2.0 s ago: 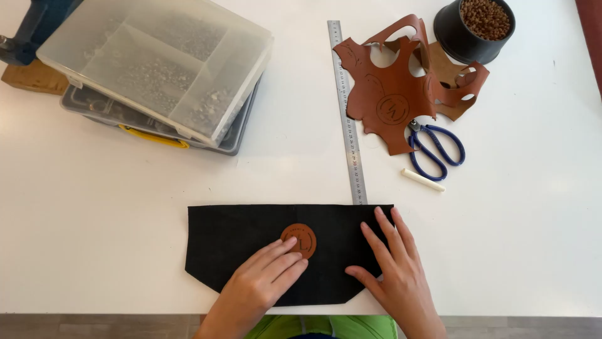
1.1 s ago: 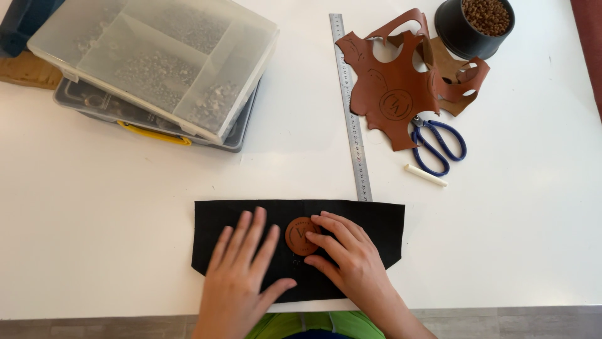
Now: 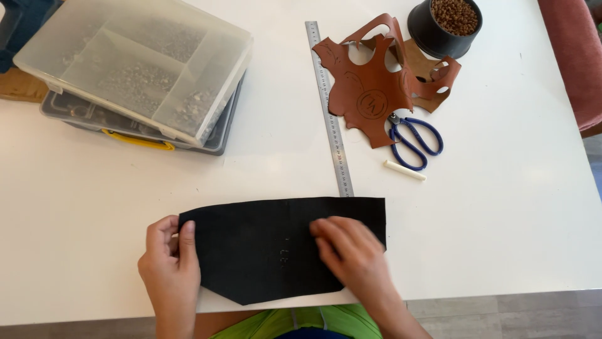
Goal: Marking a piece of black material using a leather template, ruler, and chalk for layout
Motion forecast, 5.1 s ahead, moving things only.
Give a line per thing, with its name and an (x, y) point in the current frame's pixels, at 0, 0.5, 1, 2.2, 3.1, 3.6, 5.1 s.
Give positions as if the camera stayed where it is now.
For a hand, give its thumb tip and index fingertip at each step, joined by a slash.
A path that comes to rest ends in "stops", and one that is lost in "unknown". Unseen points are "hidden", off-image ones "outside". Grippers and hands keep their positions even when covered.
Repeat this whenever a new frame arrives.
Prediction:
black material panel: (284, 249) (277, 253) (331, 311) (339, 273) (317, 275) (330, 268) (331, 268)
round brown leather template: (345, 222) (419, 209) stops
blue-handled scissors: (404, 130) (404, 130) (404, 130) (404, 130) (404, 130) (404, 130) (415, 265)
left hand: (188, 226)/(178, 221) (176, 236)/(171, 227) (319, 272)/(317, 270) (295, 247)/(290, 236) (259, 245)/(251, 240) (370, 241)/(366, 228) (362, 250)/(372, 244)
right hand: (320, 236)/(316, 224) (374, 228)/(373, 227) (328, 273)/(311, 255) (368, 261)/(372, 251) (383, 246)/(362, 240) (379, 223)/(376, 235) (396, 296)/(418, 257)

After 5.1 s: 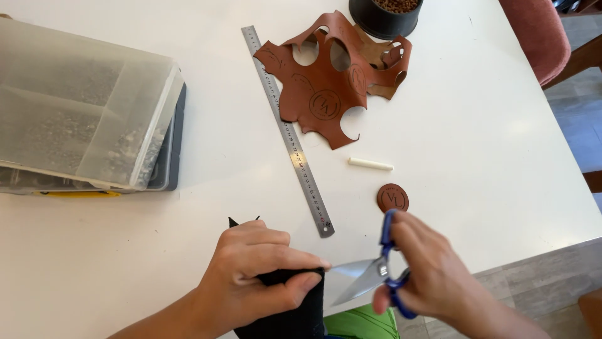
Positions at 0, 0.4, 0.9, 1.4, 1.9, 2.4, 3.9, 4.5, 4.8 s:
black material panel: (287, 301) (284, 312) (289, 316) (286, 313) (285, 314) (285, 317) (289, 312) (292, 304) (284, 291)
blue-handled scissors: (386, 269) (373, 280) (374, 293) (371, 290) (372, 287) (374, 293) (372, 292) (418, 157) (436, 149)
left hand: (319, 273)/(326, 266) (317, 288)/(317, 278) (317, 297)/(321, 287) (306, 296)/(314, 283) (310, 291)/(314, 284) (311, 294)/(316, 287) (307, 297)/(312, 286) (324, 338)/(308, 267) (328, 320)/(313, 284)
right hand: (371, 307)/(392, 257) (343, 304)/(394, 264) (368, 290)/(403, 283) (339, 326)/(404, 285) (348, 332)/(406, 281) (355, 315)/(407, 288) (338, 324)/(407, 286) (398, 174)/(445, 177) (430, 164)/(460, 168)

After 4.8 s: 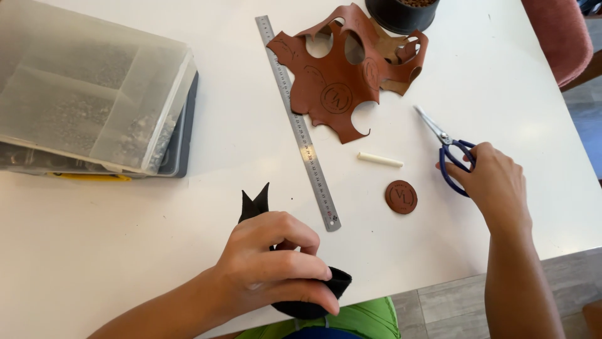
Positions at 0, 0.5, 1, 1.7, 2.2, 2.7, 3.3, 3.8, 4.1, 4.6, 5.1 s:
black material panel: (296, 278) (362, 315) (270, 264) (257, 253) stops
round brown leather template: (401, 197) (401, 197) (401, 197) (396, 195) (301, 244) (271, 251) (271, 249) (264, 242) stops
left hand: (338, 309)/(325, 273) (336, 327)/(318, 300) (265, 227)/(267, 216) (292, 302)/(301, 292) (301, 301)/(301, 299) (307, 306)/(299, 300) (282, 264)/(263, 248) (272, 265)/(270, 254) (265, 262)/(259, 250) (263, 258)/(259, 252) (262, 258)/(256, 257)
right hand: (443, 161)/(473, 166) (412, 234)/(371, 154) (376, 227)/(382, 218) (400, 212)/(417, 186) (319, 242)/(319, 222) (276, 233)/(269, 231) (294, 256)/(305, 249) (284, 254)/(295, 244) (283, 256)/(295, 247) (278, 254)/(280, 244) (279, 254)/(280, 246)

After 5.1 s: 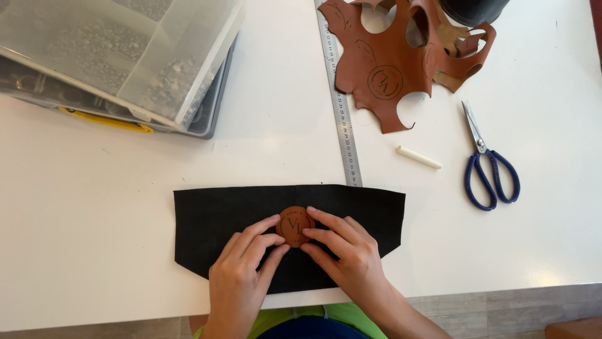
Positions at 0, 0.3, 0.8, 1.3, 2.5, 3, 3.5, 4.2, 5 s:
white chalk stick: (419, 157) (419, 157) (419, 157) (419, 157) (419, 157) (419, 157) (419, 157) (421, 159) (289, 220)
left hand: (285, 242)/(280, 240) (280, 241)/(286, 229) (280, 243)/(286, 231) (281, 244)/(286, 233) (285, 244)/(284, 233) (269, 246)/(289, 235) (282, 243)/(291, 235) (348, 283)/(312, 236) (349, 291)/(313, 244)
right hand: (303, 241)/(306, 232) (304, 241)/(306, 233) (304, 241)/(307, 234) (303, 243)/(308, 237) (306, 242)/(310, 235) (329, 238)/(309, 232) (329, 235)/(310, 230) (425, 164)/(423, 151) (291, 224)/(287, 216)

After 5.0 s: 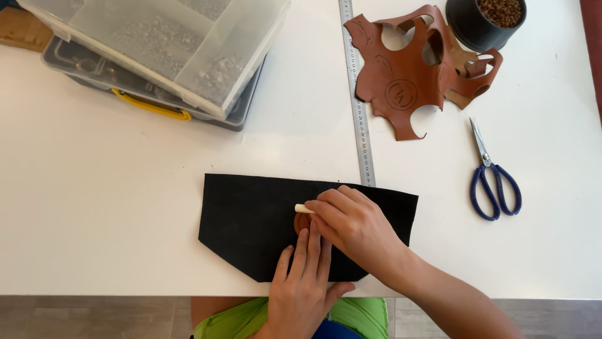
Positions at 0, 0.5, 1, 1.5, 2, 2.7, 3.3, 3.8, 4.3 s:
white chalk stick: (310, 209) (304, 212) (305, 211) (313, 205) (321, 204) (336, 211) (319, 191) (328, 198) (343, 218)
left hand: (359, 284)/(326, 238) (359, 285)/(324, 239) (361, 286)/(325, 238) (361, 283)/(326, 231) (362, 282)/(326, 230) (360, 279)/(324, 224) (353, 272)/(324, 223) (351, 270)/(323, 222) (348, 269)/(324, 222)
right hand: (311, 213)/(307, 206) (301, 216)/(306, 220) (302, 215)/(303, 211) (317, 211)/(311, 204) (324, 210)/(318, 199) (343, 214)/(336, 208) (323, 184)/(313, 191) (334, 193)/(324, 195) (354, 214)/(339, 211)

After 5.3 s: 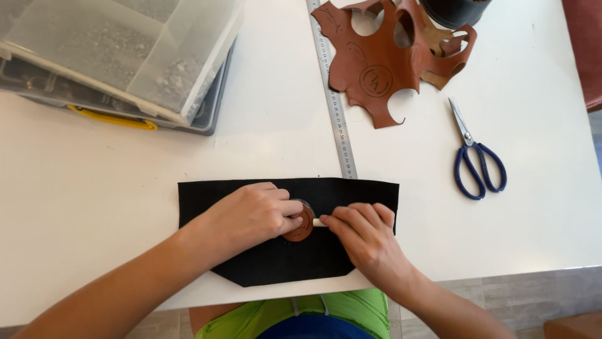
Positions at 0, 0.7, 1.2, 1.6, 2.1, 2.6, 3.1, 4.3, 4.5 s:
black material panel: (289, 230) (287, 229) (298, 219) (300, 218) (300, 218) (301, 217) (303, 214) (296, 215) (296, 215)
round brown leather template: (295, 222) (295, 220) (296, 210) (297, 210) (297, 210) (299, 212) (303, 214) stops
white chalk stick: (325, 222) (346, 219) (322, 184) (317, 184) (328, 204) (345, 198) (326, 191) (332, 196) (322, 192)
left hand: (291, 221)/(285, 225) (278, 244)/(295, 217) (305, 252)/(289, 214) (289, 235)/(292, 211) (291, 247)/(294, 215) (312, 251)/(302, 206) (301, 224)/(303, 209) (297, 220)/(313, 213) (297, 222)/(314, 212)
right hand: (337, 224)/(324, 217) (349, 222)/(343, 212) (325, 179)/(317, 179) (317, 179)/(314, 184) (333, 202)/(326, 204) (352, 194)/(343, 191) (337, 183)/(322, 187) (342, 191)/(328, 192) (335, 185)/(318, 188)

